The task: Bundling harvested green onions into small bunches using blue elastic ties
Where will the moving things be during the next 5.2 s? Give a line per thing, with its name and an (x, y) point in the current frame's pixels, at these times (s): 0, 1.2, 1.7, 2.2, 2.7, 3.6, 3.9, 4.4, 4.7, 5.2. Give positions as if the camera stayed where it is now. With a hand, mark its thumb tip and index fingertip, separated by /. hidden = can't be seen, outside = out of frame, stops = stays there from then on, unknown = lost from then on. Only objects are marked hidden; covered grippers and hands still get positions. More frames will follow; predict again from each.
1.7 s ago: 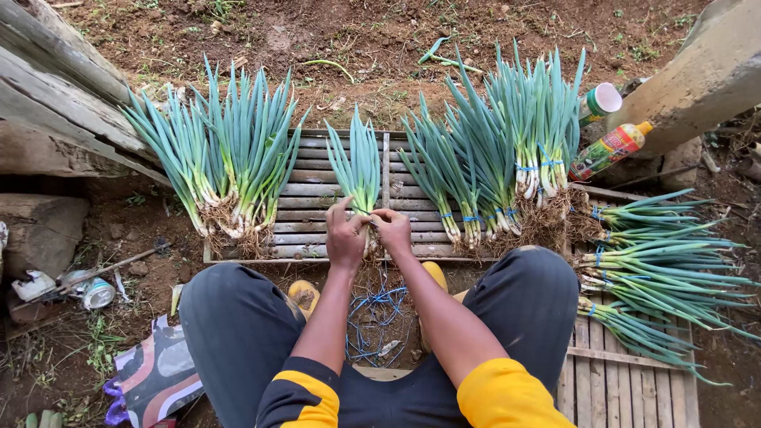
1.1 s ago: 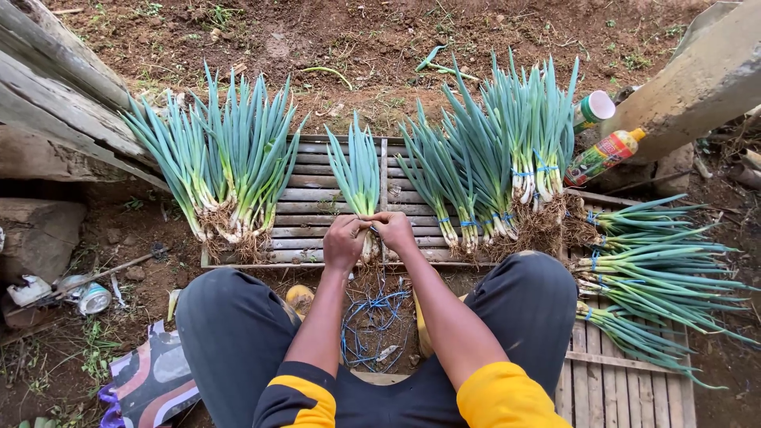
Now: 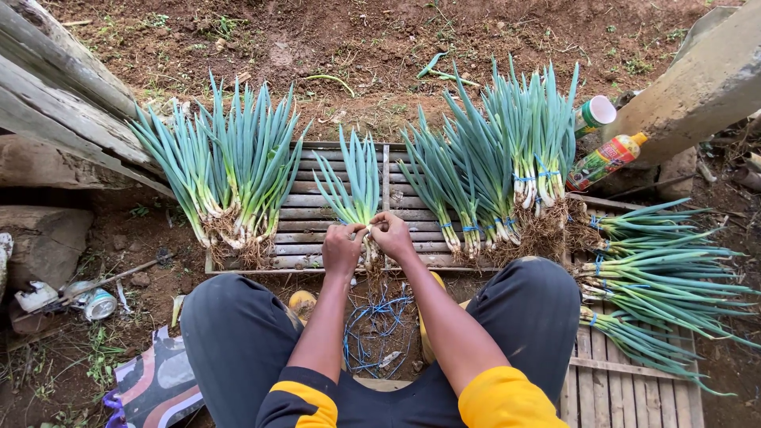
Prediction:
left hand: (364, 230)/(362, 230) (366, 235)/(367, 239) (365, 229)/(367, 237) (365, 227)/(367, 236) (349, 222)/(349, 223) (367, 231)/(359, 223) stops
right hand: (375, 231)/(370, 224) (371, 229)/(375, 223) (368, 231)/(369, 228) (368, 227)/(368, 225) (384, 216)/(386, 216) (393, 226)/(395, 223) (398, 231)/(397, 230) (394, 227)/(398, 224) (398, 225)/(402, 220) (400, 224)/(400, 223)

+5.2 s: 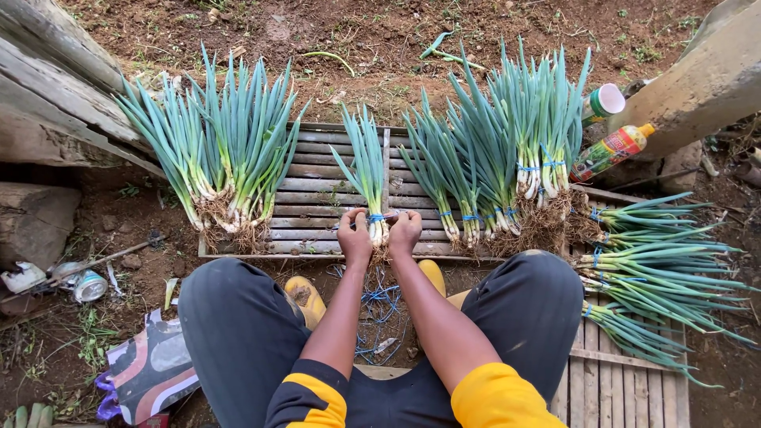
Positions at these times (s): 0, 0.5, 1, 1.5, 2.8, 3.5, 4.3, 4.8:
small bunch of green onions: (370, 187) (367, 187) (360, 192) (361, 196) (359, 199) (358, 204) (362, 207) (362, 210)
blue elastic tie: (376, 218) (373, 218) (361, 224) hidden hidden hidden hidden hidden
left hand: (362, 214)/(364, 211) (371, 218)/(359, 219) (373, 224)/(368, 220) (375, 223)/(373, 222) (363, 225)/(360, 223) (368, 226)/(368, 225) (366, 229)/(365, 229) (364, 237)/(366, 235)
right hand: (400, 213)/(400, 211) (397, 215)/(397, 211) (386, 211)/(385, 210) (380, 211)/(380, 211) (371, 218)/(370, 215) (367, 237)/(363, 232) (369, 239)/(369, 244) (373, 235)/(371, 239)

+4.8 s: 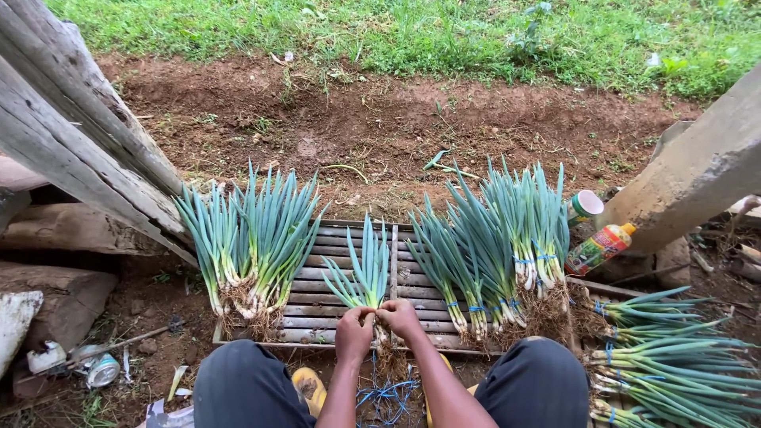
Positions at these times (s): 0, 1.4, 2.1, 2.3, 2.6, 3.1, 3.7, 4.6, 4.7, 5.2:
small bunch of green onions: (370, 289) (373, 293) (372, 292) (372, 292) (373, 291) (372, 291) (359, 253) (340, 226) (342, 221) (352, 227)
blue elastic tie: hidden hidden hidden hidden hidden hidden (370, 277) (367, 260) (369, 261) (371, 265)
left hand: (371, 315)/(372, 313) (377, 320)/(378, 319) (371, 320)/(372, 320) (372, 320)/(373, 321) (372, 319)/(373, 322) (374, 318)/(377, 316) (364, 282)/(369, 284) (365, 272)/(368, 273) (368, 273)/(371, 272) (370, 276)/(371, 277)
right hand: (379, 314)/(377, 317) (383, 316)/(380, 314) (379, 319)/(386, 294) (382, 319)/(385, 297) (384, 317)/(384, 305) (384, 315)/(380, 314) (377, 281)/(376, 284) (373, 272)/(371, 271) (374, 272)/(373, 269) (378, 275)/(378, 275)

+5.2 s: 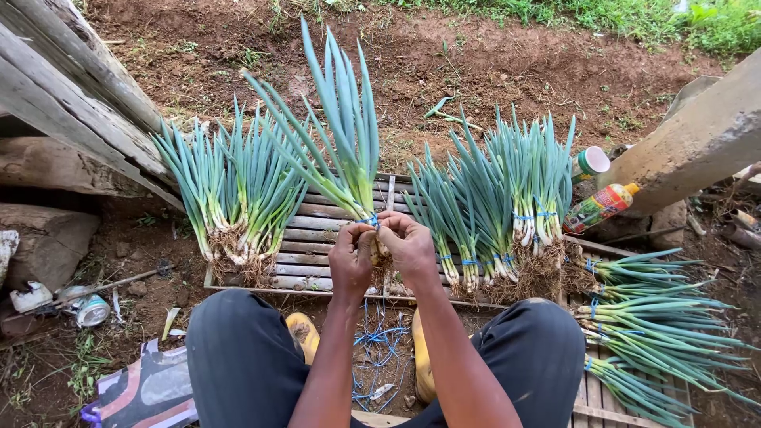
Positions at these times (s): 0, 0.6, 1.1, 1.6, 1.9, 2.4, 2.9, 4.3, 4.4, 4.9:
small bunch of green onions: (352, 178) (353, 173) (348, 176) (354, 177) (358, 181) (352, 182) (352, 194) (378, 199) (375, 198) (319, 206)
blue elastic tie: (371, 221) (369, 227) (366, 229) (365, 228) (366, 226) (361, 224) (360, 225) (386, 239) (385, 239) (355, 272)
left hand: (370, 232)/(371, 233) (368, 232)/(365, 234) (353, 236)/(356, 236) (350, 232)/(355, 233) (355, 231)/(356, 231) (345, 230)/(349, 231) (344, 231)/(349, 233) (371, 235)/(373, 233) (344, 218)/(342, 217) (342, 224)/(345, 224)
right hand: (378, 232)/(378, 231) (379, 233)/(378, 233) (380, 233)/(378, 231) (381, 232)/(380, 229) (381, 230)/(381, 230) (377, 224)/(373, 225) (373, 229)/(372, 234) (386, 226)/(385, 236) (391, 224)/(382, 235) (359, 263)/(347, 267)

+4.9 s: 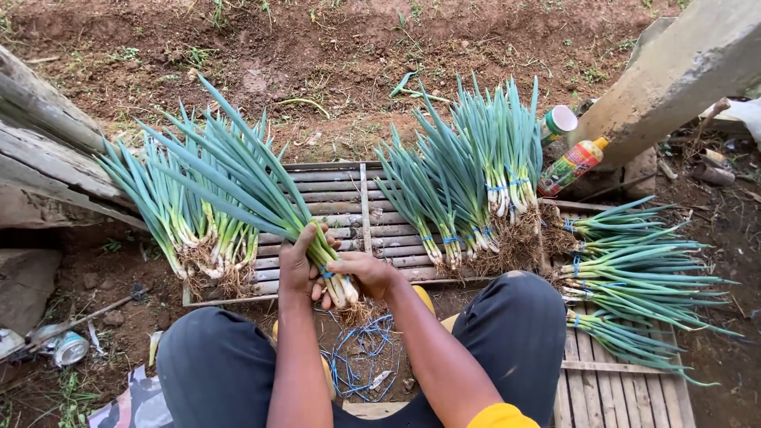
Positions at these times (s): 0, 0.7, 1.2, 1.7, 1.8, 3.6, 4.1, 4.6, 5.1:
small bunch of green onions: (281, 212) (259, 210) (256, 212) (252, 212) (255, 213) (452, 167) (443, 182) (446, 181) (423, 182)
blue elastic tie: (328, 273) (324, 261) (318, 259) (321, 259) (321, 261) (466, 212) (459, 225) (459, 224) (440, 210)
left hand: (309, 226)/(313, 226) (303, 218)/(293, 219) (292, 219)/(290, 216) (305, 221)/(289, 217) (314, 223)/(294, 219) unknown
right hand: (328, 264)/(319, 270) (340, 243)/(331, 242) (341, 256)/(330, 253) (336, 253)/(327, 238) (332, 260)/(328, 236) (451, 202)/(455, 191) (447, 215)/(454, 205) (456, 206)/(464, 199) (387, 235)/(383, 237)

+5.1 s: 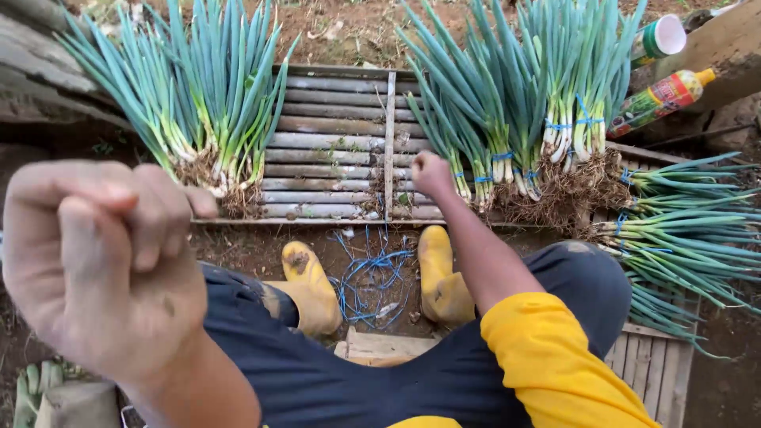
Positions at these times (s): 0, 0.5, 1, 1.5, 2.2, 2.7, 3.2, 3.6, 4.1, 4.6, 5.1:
blue elastic tie: hidden hidden (382, 229) (318, 171) (275, 182) hidden hidden hidden hidden hidden hidden
blue elastic tie: hidden hidden hidden hidden hidden hidden (353, 227) (355, 229) (346, 240) (313, 209) (285, 162)
left hand: (90, 206)/(118, 200) (208, 205)/(201, 194) (211, 219)/(207, 205) (242, 223)/(233, 212) (214, 166)/(242, 184) (244, 174)/(249, 178) (257, 175)/(257, 175) (258, 175)/(256, 171) (276, 179)/(272, 171) (307, 222)/(306, 211) (213, 175)/(230, 188)
right hand: (419, 169)/(414, 171) (389, 243)/(390, 236) (382, 232)/(380, 236) (324, 193)/(325, 192) (323, 185)/(321, 185) (413, 258)/(419, 253) (368, 226)/(367, 225) (359, 241)/(353, 236) (351, 240)/(354, 237) (318, 212)/(331, 220) (348, 147)/(342, 156)

